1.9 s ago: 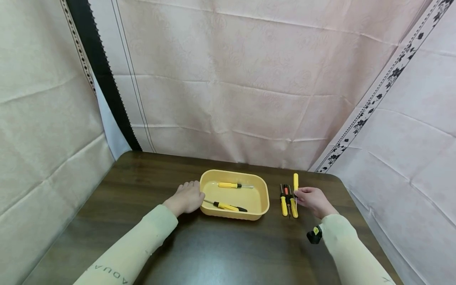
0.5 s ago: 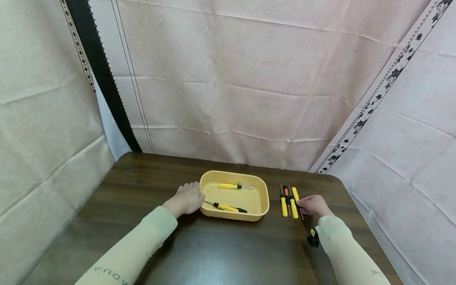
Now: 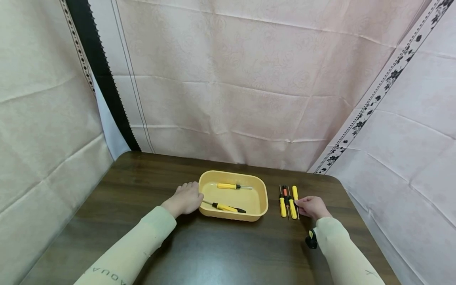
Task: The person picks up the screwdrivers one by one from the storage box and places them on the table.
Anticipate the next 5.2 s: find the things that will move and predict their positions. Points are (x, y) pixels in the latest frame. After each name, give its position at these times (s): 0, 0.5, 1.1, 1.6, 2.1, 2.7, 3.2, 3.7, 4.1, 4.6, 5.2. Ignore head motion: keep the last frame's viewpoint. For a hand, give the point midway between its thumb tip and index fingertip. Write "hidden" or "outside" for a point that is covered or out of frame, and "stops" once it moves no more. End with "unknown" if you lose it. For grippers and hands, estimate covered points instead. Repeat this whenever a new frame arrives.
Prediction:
yellow-handled screwdriver: (221, 207) (221, 207) (221, 207) (221, 207) (221, 207) (221, 207) (221, 207) (221, 207) (221, 207) (221, 203) (224, 197)
right hand: (295, 203) (295, 203) (295, 203) (299, 197) (285, 182) (264, 179) (245, 185) (231, 202) (228, 207) (226, 205) (229, 201)

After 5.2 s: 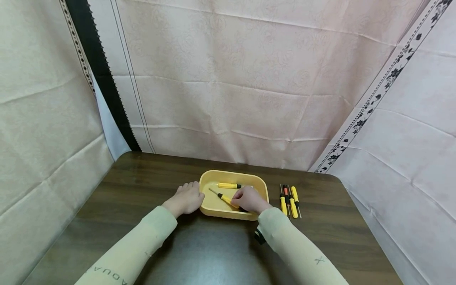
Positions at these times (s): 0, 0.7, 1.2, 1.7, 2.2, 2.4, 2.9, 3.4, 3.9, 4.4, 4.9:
yellow-handled screwdriver: (225, 199) (226, 196) (230, 192) (240, 183) (257, 177) (267, 175) (287, 183) (303, 194) (303, 202) stops
right hand: (230, 203) (231, 204) (234, 197) (241, 194) (257, 185) (267, 184) (288, 191) (302, 202) (304, 210) stops

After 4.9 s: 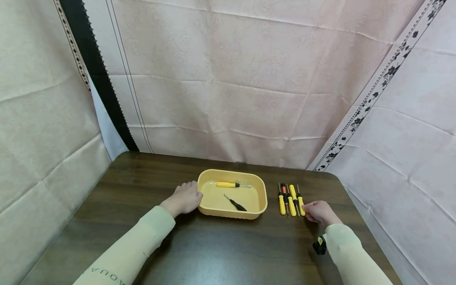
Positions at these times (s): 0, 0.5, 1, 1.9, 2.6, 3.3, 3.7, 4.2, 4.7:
right hand: (301, 209) (301, 208) (303, 210) (283, 188) (256, 186) (236, 197) (235, 202) (234, 207) (236, 207)

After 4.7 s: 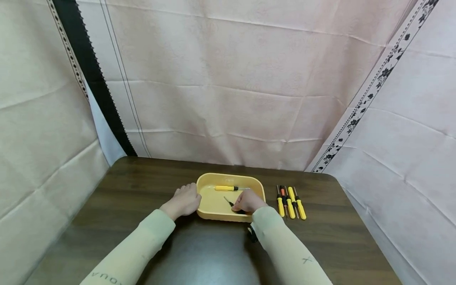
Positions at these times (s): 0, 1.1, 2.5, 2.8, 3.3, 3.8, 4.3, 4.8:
black-handled screwdriver: (235, 207) (236, 203) (299, 196) (307, 199) (306, 205) stops
right hand: (234, 210) (235, 205) (296, 193) (304, 198) (304, 205) (304, 208) stops

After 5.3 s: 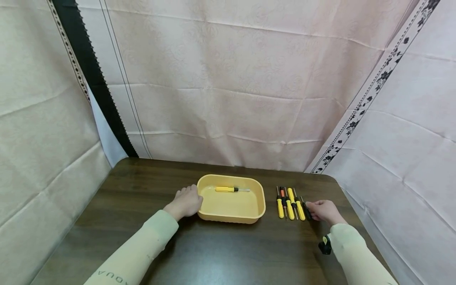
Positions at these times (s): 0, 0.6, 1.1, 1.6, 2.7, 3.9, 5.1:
yellow-handled screwdriver: (231, 189) (231, 189) (231, 189) (231, 189) (230, 191) (231, 197) (232, 200)
right hand: (307, 207) (295, 190) (272, 182) (251, 180) (230, 190) (233, 200) (230, 201)

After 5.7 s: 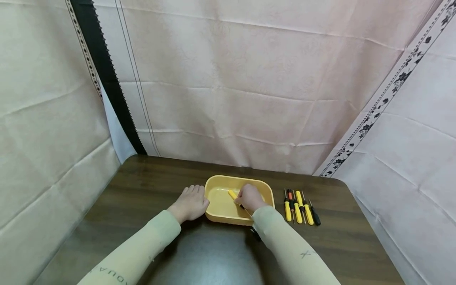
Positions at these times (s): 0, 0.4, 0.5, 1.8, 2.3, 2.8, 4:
yellow-handled screwdriver: (238, 201) (239, 201) (240, 199) (259, 182) (286, 184) (313, 196) (319, 207)
right hand: (235, 202) (237, 202) (238, 200) (256, 180) (284, 182) (311, 194) (318, 208)

